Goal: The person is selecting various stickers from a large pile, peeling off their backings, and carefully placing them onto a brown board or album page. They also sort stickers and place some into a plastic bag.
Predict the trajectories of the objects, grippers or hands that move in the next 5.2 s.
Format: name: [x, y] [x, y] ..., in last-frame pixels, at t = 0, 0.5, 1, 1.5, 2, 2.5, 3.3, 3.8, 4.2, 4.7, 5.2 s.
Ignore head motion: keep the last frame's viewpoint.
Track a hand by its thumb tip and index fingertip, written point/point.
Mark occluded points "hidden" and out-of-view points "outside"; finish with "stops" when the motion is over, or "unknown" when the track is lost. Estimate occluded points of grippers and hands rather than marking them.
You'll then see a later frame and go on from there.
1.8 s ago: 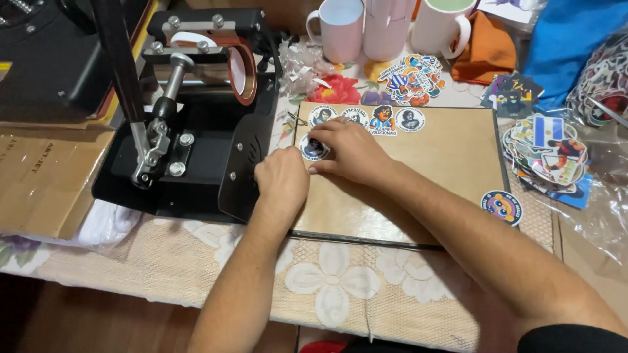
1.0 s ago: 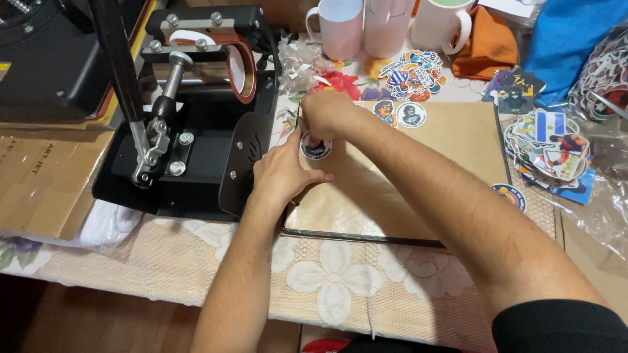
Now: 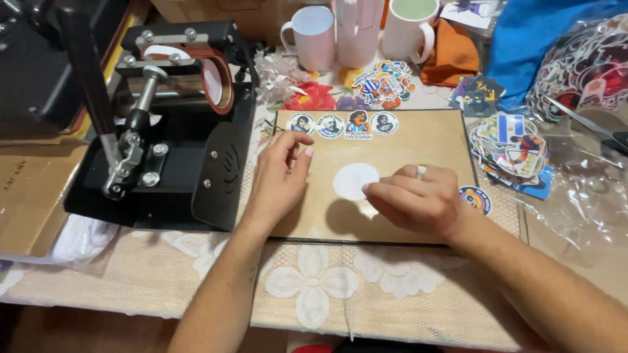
round black-and-white portrait sticker: [355, 181] [390, 189] [387, 184] [379, 202] [384, 206] [388, 200] [389, 199] [480, 179] [472, 189] [463, 199] [463, 199]
left hand: [309, 150]/[311, 141] [357, 166]/[374, 165] [381, 181]/[380, 184] [405, 198]/[390, 198] [401, 194]/[392, 207] [399, 192]/[385, 204] [391, 197]/[383, 194] [377, 185]/[389, 168] [377, 193]/[397, 189] [379, 202]/[397, 203] [385, 206]/[399, 206]
right hand: [376, 191]/[366, 194] [409, 193]/[421, 172] [400, 200]/[400, 194] [403, 200]/[405, 198] [404, 202]/[408, 199] [411, 197]/[406, 205] [409, 195]/[406, 203] [504, 194]/[506, 183] [424, 171]/[421, 155] [378, 139]/[377, 118] [384, 115]/[392, 114]

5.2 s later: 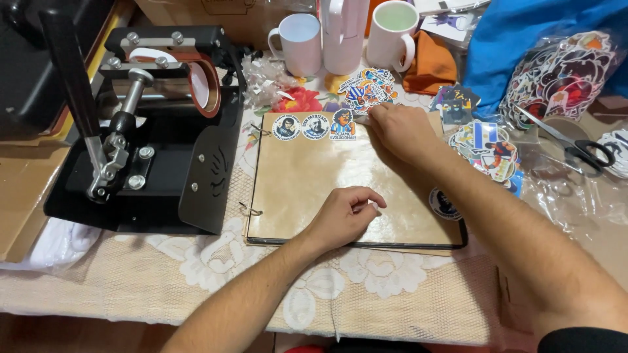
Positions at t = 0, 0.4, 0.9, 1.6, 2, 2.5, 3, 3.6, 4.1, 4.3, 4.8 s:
round black-and-white portrait sticker: [367, 119] [367, 110] [376, 150] [374, 200] [375, 200] [380, 204] [382, 204] [384, 202] [404, 182] [405, 189] [448, 201]
left hand: [371, 209]/[385, 208] [375, 207]/[385, 207] [370, 188]/[379, 184] [389, 204]/[375, 203] [385, 205]/[373, 206] [384, 200]/[382, 203] [382, 197]/[384, 191] [382, 202]/[380, 200] [353, 178]/[367, 176] [350, 183]/[364, 176] [347, 172]/[351, 187]
right hand: [370, 122]/[377, 120] [378, 105]/[381, 115] [389, 150]/[384, 146] [391, 205]/[388, 201] [390, 199]/[388, 188] [395, 198]/[390, 195] [394, 199]/[390, 197] [401, 194]/[395, 193] [425, 186]/[418, 190] [430, 192]/[431, 206] [468, 210]/[468, 222]

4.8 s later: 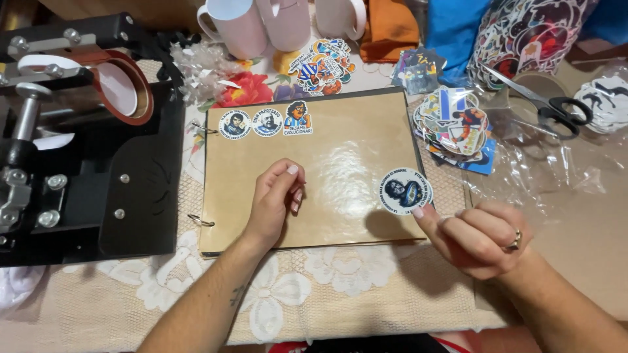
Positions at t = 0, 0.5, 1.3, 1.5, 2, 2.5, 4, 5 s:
round black-and-white portrait sticker: [404, 191] [399, 159] stops
colorful cartoon footballer sticker: [297, 119] [297, 119] [290, 122] [291, 122] [296, 120] [297, 117] [404, 85] [339, 186]
left hand: [295, 169]/[302, 184] [305, 173]/[310, 193] [317, 192]/[328, 189] [317, 193]/[328, 190] [306, 176]/[288, 156] [312, 168]/[289, 143] [321, 251]/[325, 205] [323, 190]/[325, 189]
right hand: [425, 200]/[424, 215] [449, 186]/[429, 180] [292, 148]/[283, 121] [293, 141]/[283, 121] [310, 113]/[288, 102] [312, 134]/[293, 106] [425, 83]/[421, 81] [346, 197]/[343, 185]

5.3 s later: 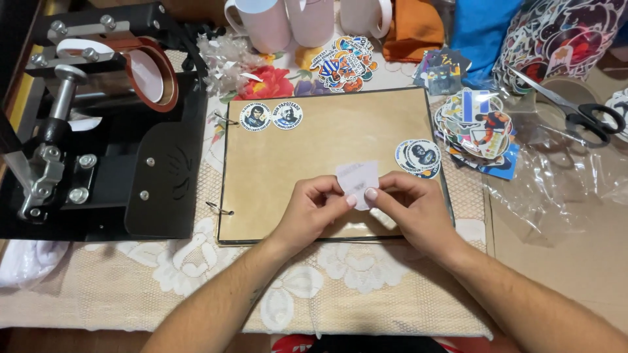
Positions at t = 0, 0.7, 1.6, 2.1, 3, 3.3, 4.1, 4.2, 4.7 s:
colorful cartoon footballer sticker: [358, 183] [344, 198] [353, 192] [352, 196] [358, 185] [349, 191] [366, 158] [378, 144] [321, 69]
left hand: [354, 199]/[350, 202] [365, 207]/[351, 202] [335, 191]/[357, 185] [356, 197]/[349, 197] [360, 214]/[354, 195] [363, 202]/[355, 202] [354, 194]/[357, 188] [349, 195]/[360, 190] [351, 196]/[367, 196]
right hand: [367, 193]/[366, 192] [362, 208]/[356, 209] [370, 198]/[367, 198] [369, 198]/[362, 197] [376, 191]/[369, 186] [366, 196]/[359, 190] [385, 170]/[377, 161] [381, 151]/[371, 139] [285, 137]/[275, 109]

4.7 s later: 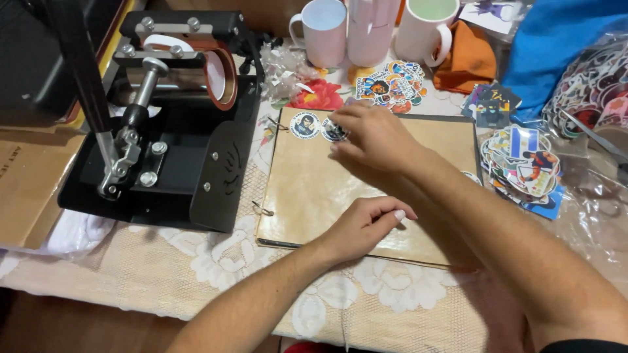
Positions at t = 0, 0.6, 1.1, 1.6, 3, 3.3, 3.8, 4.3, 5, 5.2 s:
round black-and-white portrait sticker: [335, 128] [332, 124] [355, 96] [386, 179] [390, 189] [388, 193] [406, 190] [392, 198] [396, 198] [414, 167]
left hand: [401, 210]/[417, 212] [409, 231]/[412, 231] [408, 231]/[411, 230] [377, 175]/[375, 183] [384, 187]/[381, 195] [393, 192]/[379, 199] [352, 161]/[377, 183] [387, 186]/[381, 201] [372, 174]/[379, 191] [359, 165]/[369, 181]
right hand: [337, 146]/[330, 119] [333, 122]/[341, 122] [369, 82]/[367, 91] [402, 168]/[394, 178] [393, 200]/[396, 219] [396, 199]/[401, 222] [411, 194]/[421, 223] [401, 200]/[412, 227] [403, 201]/[415, 226] [419, 179]/[425, 187]

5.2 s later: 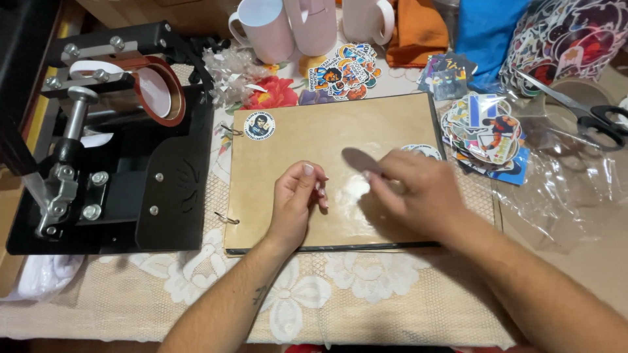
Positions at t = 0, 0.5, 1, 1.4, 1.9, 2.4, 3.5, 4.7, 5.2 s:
round black-and-white portrait sticker: [361, 161] hidden hidden hidden hidden hidden [423, 172] stops
round black-and-white portrait sticker: [259, 126] [259, 126] [256, 130] [256, 119] [259, 109] [327, 140] [355, 213] [366, 208] [427, 180]
left hand: [311, 165]/[326, 179] [325, 183]/[340, 177] [342, 212]/[355, 216] [343, 212]/[355, 215] [344, 215]/[354, 217] [317, 179]/[327, 184] [360, 210]/[346, 224] [360, 209]/[358, 218] [322, 196]/[328, 207]
right hand: [369, 172]/[377, 180] [423, 171]/[388, 147] [252, 154]/[252, 126] [256, 127]/[266, 122] [259, 98]/[273, 107] [340, 120]/[342, 148] [365, 201]/[362, 218] [376, 195]/[371, 211] [435, 179]/[424, 169]

